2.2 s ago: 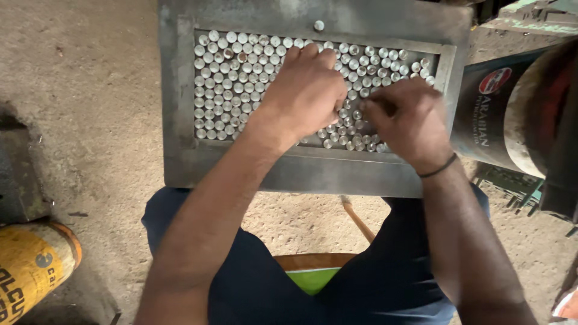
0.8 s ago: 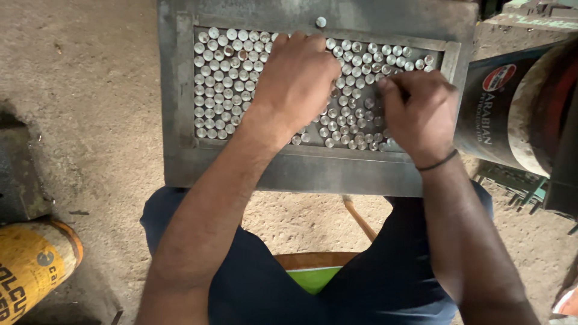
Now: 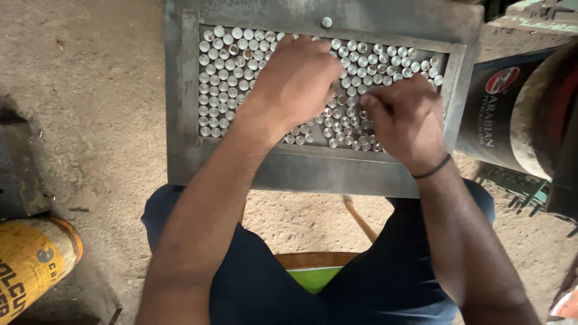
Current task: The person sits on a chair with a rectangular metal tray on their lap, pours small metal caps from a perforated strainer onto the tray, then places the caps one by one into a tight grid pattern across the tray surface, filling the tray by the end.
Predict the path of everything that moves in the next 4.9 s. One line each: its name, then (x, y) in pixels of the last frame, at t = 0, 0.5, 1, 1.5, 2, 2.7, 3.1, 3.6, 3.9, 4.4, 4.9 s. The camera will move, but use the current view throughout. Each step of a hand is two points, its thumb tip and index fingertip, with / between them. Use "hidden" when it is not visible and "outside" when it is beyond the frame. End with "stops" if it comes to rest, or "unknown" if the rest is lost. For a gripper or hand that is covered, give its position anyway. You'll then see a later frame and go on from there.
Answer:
left hand: (324, 88)/(324, 86) (325, 103)/(324, 94) (322, 101)/(322, 101) (335, 124)/(334, 115) (336, 106)/(335, 109) (346, 87)/(343, 84) (341, 66)/(337, 59) (348, 56)/(340, 50) (333, 44)/(332, 31) (337, 43)/(333, 40) (348, 45)/(341, 43)
right hand: (365, 96)/(366, 98) (367, 103)/(367, 102) (360, 112)/(362, 113) (368, 105)/(373, 104) (364, 110)/(368, 106) (385, 73)/(380, 65) (390, 65)/(385, 52) (383, 71)/(383, 60) (368, 70)/(369, 44) (370, 103)/(373, 98) (356, 124)/(366, 118)

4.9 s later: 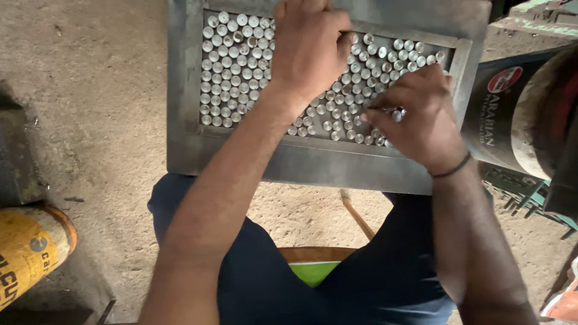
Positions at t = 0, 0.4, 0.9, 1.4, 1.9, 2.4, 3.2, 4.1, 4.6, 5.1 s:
left hand: (353, 37)/(346, 34) (344, 102)/(347, 98) (336, 111)/(339, 99) (352, 64)/(337, 63) (386, 115)/(389, 101) (374, 127)/(370, 128) (202, 28)/(204, 31) (205, 27)/(208, 31) (196, 21)/(182, 7) (200, 25)/(192, 6)
right hand: (359, 117)/(369, 111) (392, 111)/(390, 105) (383, 134)/(384, 128) (386, 138)/(390, 134) (424, 114)/(431, 105) (454, 92)/(474, 67) (330, 153)/(386, 96) (367, 120)/(433, 74) (358, 147)/(419, 106) (341, 145)/(397, 103)

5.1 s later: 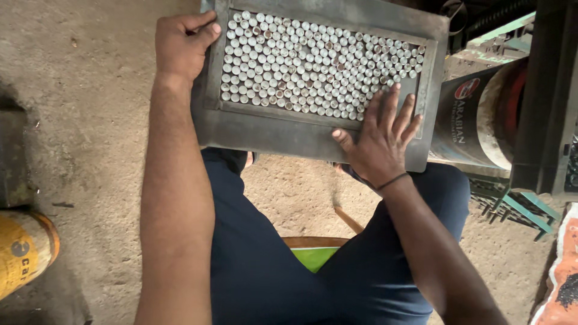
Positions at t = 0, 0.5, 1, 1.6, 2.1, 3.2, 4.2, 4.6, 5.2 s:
left hand: (219, 28)/(214, 13) (189, 8)/(187, 3) (181, 10)/(179, 6) (169, 9)/(166, 4) (164, 10)/(161, 3) (389, 137)/(377, 84) (367, 131)/(363, 128) (368, 125)/(364, 118) (376, 111)/(381, 100)
right hand: (336, 136)/(383, 100) (481, 95)/(557, 79) (462, 81)/(515, 71) (471, 79)/(501, 82) (476, 78)/(488, 90) (475, 82)/(446, 93) (431, 100)/(428, 96) (409, 102)/(415, 91) (415, 87)/(416, 82)

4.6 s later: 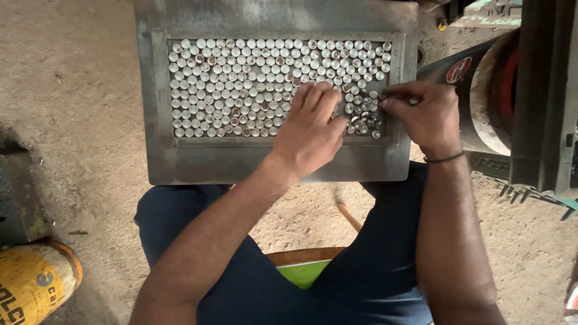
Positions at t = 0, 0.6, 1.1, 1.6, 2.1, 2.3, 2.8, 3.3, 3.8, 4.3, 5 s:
left hand: (341, 134)/(335, 127) (345, 121)/(348, 109) (347, 112)/(339, 109) (350, 121)/(348, 116) (353, 115)/(357, 103) (348, 121)/(345, 116) (354, 107)/(348, 102) (357, 112)/(352, 108) (363, 124)/(357, 114) (356, 114)/(351, 107) (356, 127)/(354, 118)
right hand: (384, 103)/(390, 89) (389, 86)/(390, 78) (380, 87)/(385, 79) (379, 104)/(385, 92) (388, 91)/(398, 85) (382, 82)/(389, 75) (375, 94)/(380, 82) (371, 104)/(372, 93) (374, 91)/(376, 87) (385, 84)/(390, 80) (381, 115)/(392, 106)

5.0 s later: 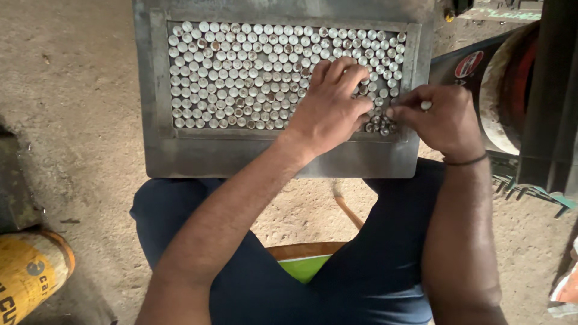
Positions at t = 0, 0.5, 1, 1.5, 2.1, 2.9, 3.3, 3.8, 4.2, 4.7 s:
small silver metal cap: (426, 105) (426, 105) (426, 105) (426, 105) (413, 119) (414, 108) (414, 102) (423, 101) (408, 105) (401, 107)
left hand: (363, 122)/(361, 112) (364, 115)/(360, 111) (372, 137)/(366, 127) (368, 127)/(360, 125) (353, 125)/(348, 127) (349, 128)/(343, 123) (356, 122)/(348, 116) (372, 135)/(368, 130) (373, 132)/(367, 131) (373, 116)/(366, 112)
right hand: (389, 110)/(401, 100) (394, 118)/(399, 106) (397, 116)/(400, 104) (391, 121)/(393, 107) (387, 131)/(387, 120) (377, 130)/(380, 120) (386, 112)/(392, 101) (392, 108)/(399, 97) (386, 116)/(390, 102) (387, 116)/(389, 102)

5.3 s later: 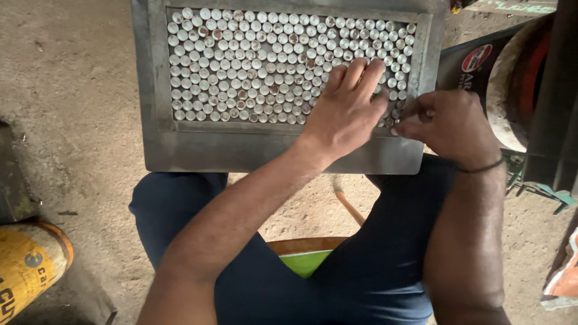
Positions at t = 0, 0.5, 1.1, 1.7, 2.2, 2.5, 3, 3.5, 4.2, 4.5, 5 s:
small silver metal cap: (430, 113) (436, 111) (434, 91) hidden hidden hidden hidden hidden hidden hidden hidden
left hand: (368, 106)/(374, 100) (381, 100)/(379, 100) (371, 95)/(373, 87) (394, 126)/(383, 106) (389, 115)/(384, 104) (386, 108)/(385, 103) (384, 97)/(380, 96) (378, 79)/(378, 77) (380, 67)/(379, 61) (382, 86)/(378, 80) (379, 86)/(379, 80)
right hand: (398, 130)/(404, 114) (405, 122)/(411, 109) (405, 89)/(411, 79) (419, 94)/(415, 83) (410, 101)/(415, 87) (417, 94)/(417, 85) (407, 100)/(408, 87) (393, 100)/(403, 91) (397, 97)/(408, 87) (400, 96)/(408, 84) (406, 85)/(412, 79)

